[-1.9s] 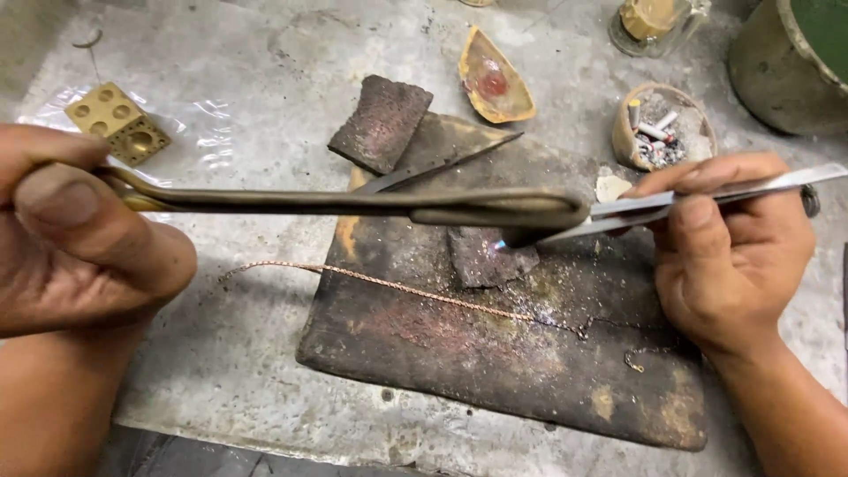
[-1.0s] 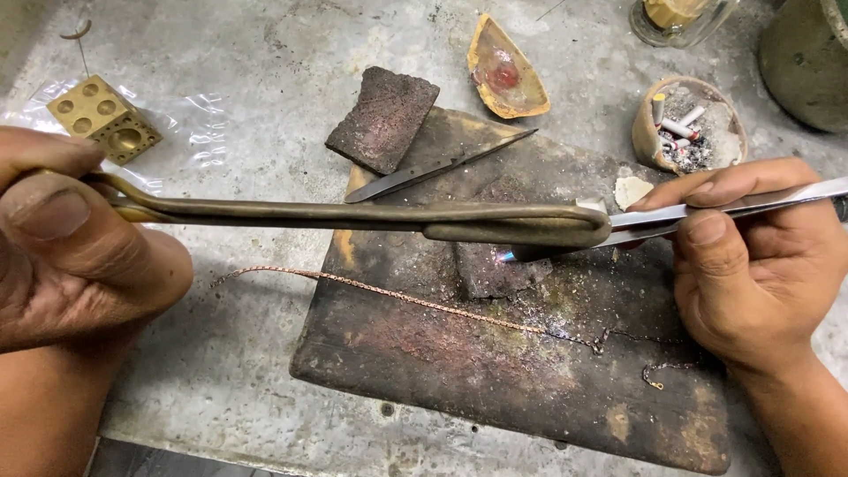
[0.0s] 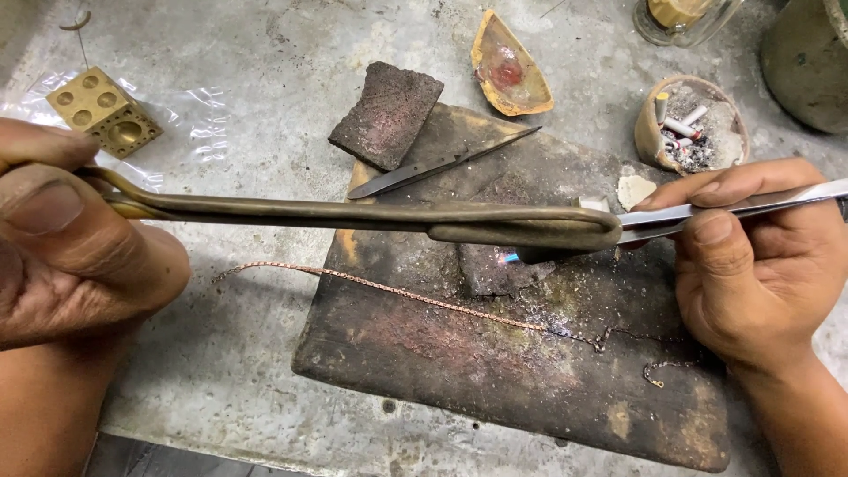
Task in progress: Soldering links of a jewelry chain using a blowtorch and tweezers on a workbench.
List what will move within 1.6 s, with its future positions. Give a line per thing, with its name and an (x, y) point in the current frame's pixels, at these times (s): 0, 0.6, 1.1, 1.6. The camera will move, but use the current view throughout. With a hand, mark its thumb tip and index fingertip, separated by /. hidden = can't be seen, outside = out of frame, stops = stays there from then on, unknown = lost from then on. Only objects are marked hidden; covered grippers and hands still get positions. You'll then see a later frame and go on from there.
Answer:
left hand: (28, 170)/(73, 189) (24, 170)/(78, 159) (23, 166)/(81, 152) (6, 184)/(59, 190)

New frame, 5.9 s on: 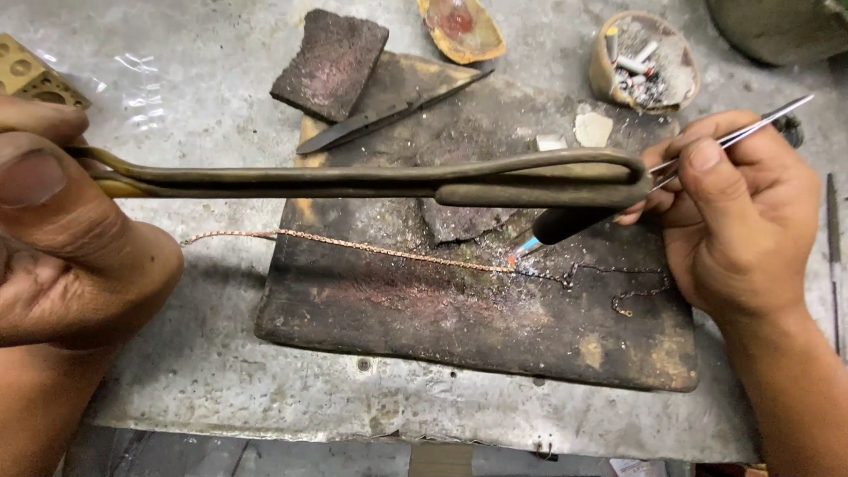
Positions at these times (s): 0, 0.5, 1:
brass blowtorch: (371, 183) (383, 202) (399, 227)
left hand: (11, 158)/(79, 152) (52, 183)/(93, 156) (82, 189)/(109, 165)

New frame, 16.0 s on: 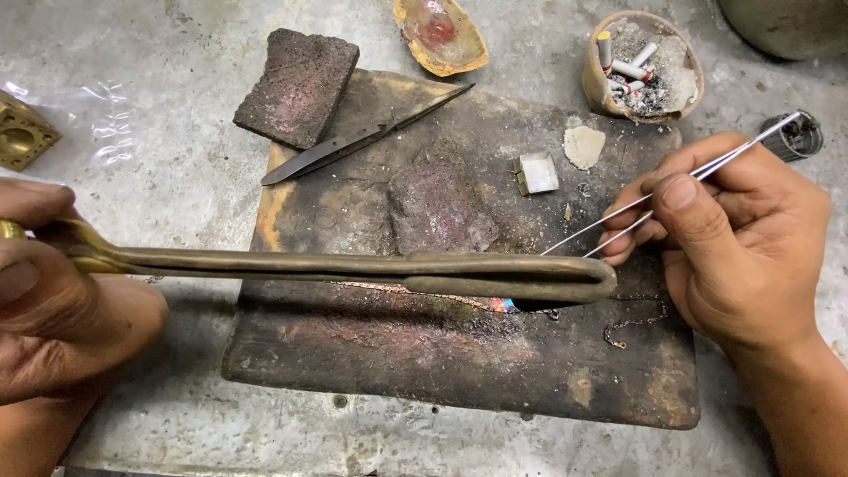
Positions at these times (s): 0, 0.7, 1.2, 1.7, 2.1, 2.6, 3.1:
brass blowtorch: (342, 268) (343, 266) (343, 263) (307, 190) (317, 213) (324, 215) (313, 213)
shiny steel tweezers: (676, 188) (677, 188) (677, 186) (691, 177) (686, 173) (681, 178) (680, 180)
left hand: outside/(59, 209) (4, 258)/(59, 255) (8, 257)/(52, 257) outside outside/(13, 180) outside/(22, 178) outside
right hand: (668, 180)/(657, 189) (666, 181)/(659, 192) (668, 182)/(656, 192) (718, 164)/(706, 157) (712, 165)/(700, 156) (705, 165)/(702, 156) (711, 169)/(708, 159)

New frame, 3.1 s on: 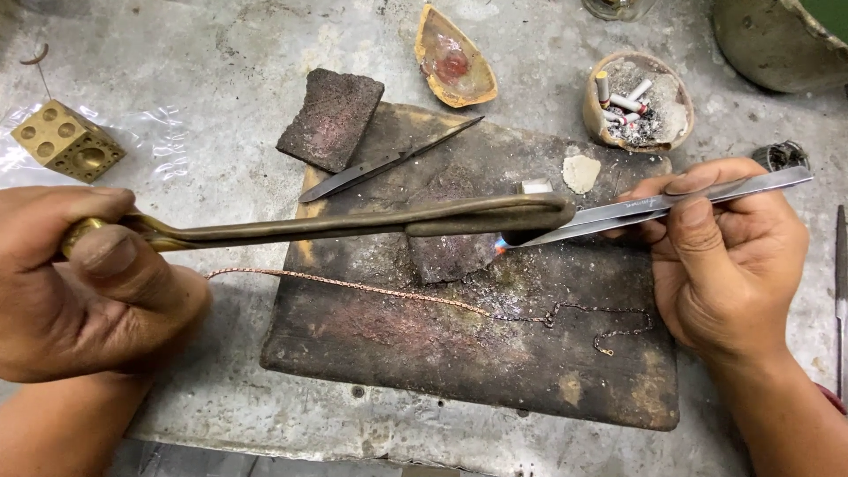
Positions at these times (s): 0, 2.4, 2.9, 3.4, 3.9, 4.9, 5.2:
brass blowtorch: (347, 227) (325, 199) (341, 223) (365, 274) (365, 277) (373, 280) (373, 286)
shiny steel tweezers: (660, 207) (726, 203) (705, 202) (645, 236) (651, 234) (665, 228) (662, 230)
left hand: (90, 232)/(112, 197) (55, 223)/(96, 201) (79, 235)/(110, 201) (107, 272)/(133, 238) (123, 271)/(138, 237) (134, 287)/(144, 237) (127, 293)/(144, 243)
right hand: (685, 200)/(684, 190) (748, 200)/(748, 189) (727, 188)/(707, 192) (678, 217)/(690, 210) (728, 183)/(734, 179) (659, 223)/(666, 218) (660, 223)/(667, 218)

